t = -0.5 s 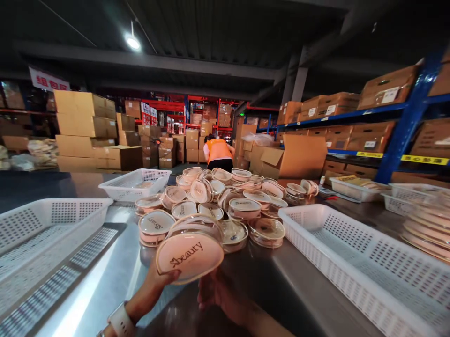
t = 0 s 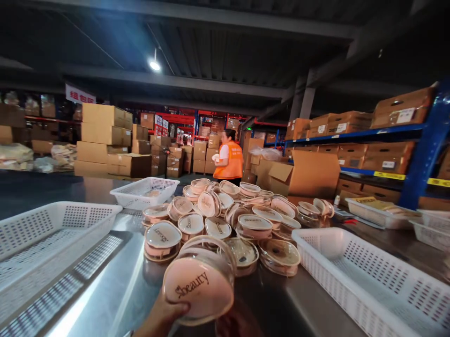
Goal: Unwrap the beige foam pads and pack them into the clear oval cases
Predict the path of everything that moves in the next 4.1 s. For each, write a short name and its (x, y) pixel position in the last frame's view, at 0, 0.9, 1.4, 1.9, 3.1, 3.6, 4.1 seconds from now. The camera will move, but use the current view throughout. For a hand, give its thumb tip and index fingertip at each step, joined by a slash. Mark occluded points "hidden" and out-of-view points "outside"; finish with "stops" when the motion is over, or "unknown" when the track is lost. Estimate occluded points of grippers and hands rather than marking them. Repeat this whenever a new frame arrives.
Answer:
clear oval case with beauty logo: (200, 281) (206, 282) (50, 260) hidden outside stops
clear oval case with beauty logo: (162, 242) (162, 242) (162, 242) (162, 242) (194, 322) (185, 321) (205, 287)
left hand: (188, 306)/(191, 264) (191, 303)/(209, 288) outside/(23, 261) unknown
right hand: (219, 292)/(219, 318) (204, 330)/outside (197, 335)/outside (200, 336)/outside (214, 294)/(203, 297) (215, 305)/(216, 319) (232, 276)/(231, 289)

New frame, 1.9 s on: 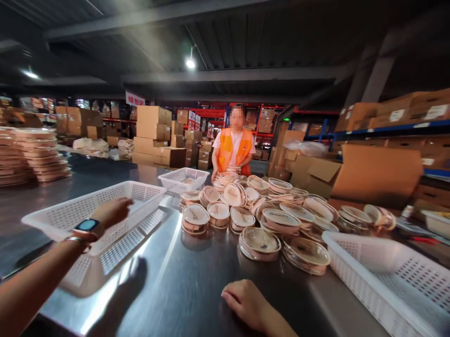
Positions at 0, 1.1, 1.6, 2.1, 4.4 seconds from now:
clear oval case with beauty logo: hidden (105, 216) (105, 216) (105, 216) (113, 187)
clear oval case with beauty logo: (195, 220) (219, 280) (212, 278) (228, 259) (227, 273)
right hand: (223, 292)/(223, 304) (235, 264)/(226, 266) (236, 275)/(236, 286) (253, 257)/(251, 268) (240, 263)/(238, 274)

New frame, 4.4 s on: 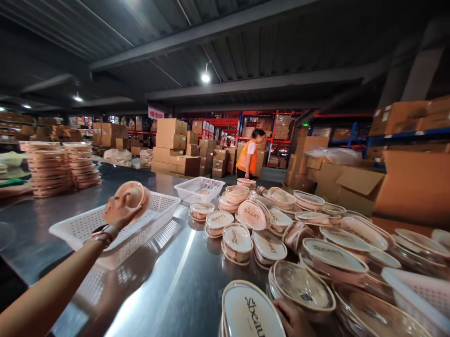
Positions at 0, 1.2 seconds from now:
clear oval case with beauty logo: (131, 199) (93, 279)
clear oval case with beauty logo: (251, 314) outside
left hand: (140, 200)/(129, 193) (175, 304)/(186, 266)

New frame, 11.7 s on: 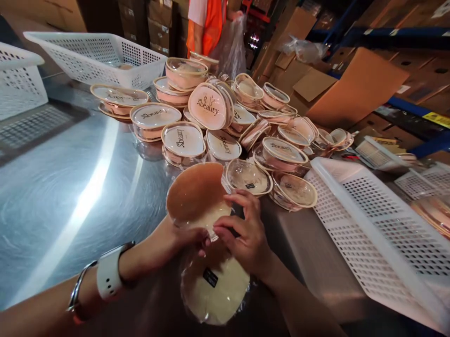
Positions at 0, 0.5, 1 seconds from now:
plastic-wrapped beige pad with tan inner side: (199, 199) (193, 194) (186, 188)
plastic-wrapped foam pad with black label: (214, 284) (214, 284) (220, 298)
left hand: (215, 229)/(209, 238) (212, 221)/(204, 240) (207, 215)/(202, 222)
right hand: (217, 224)/(214, 226) (239, 247)/(227, 247) (190, 281)/(189, 258)

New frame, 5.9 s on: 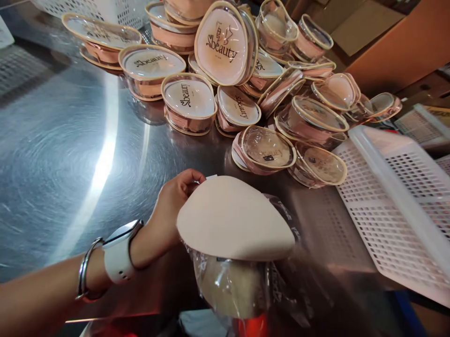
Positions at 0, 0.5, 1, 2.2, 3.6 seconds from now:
plastic-wrapped beige pad with tan inner side: (233, 219) (235, 247) (210, 175) (224, 177) (220, 172)
left hand: (221, 196)/(205, 188) (220, 201)/(206, 192) (218, 191)/(214, 174) (231, 188)/(233, 207) (233, 183)/(222, 153)

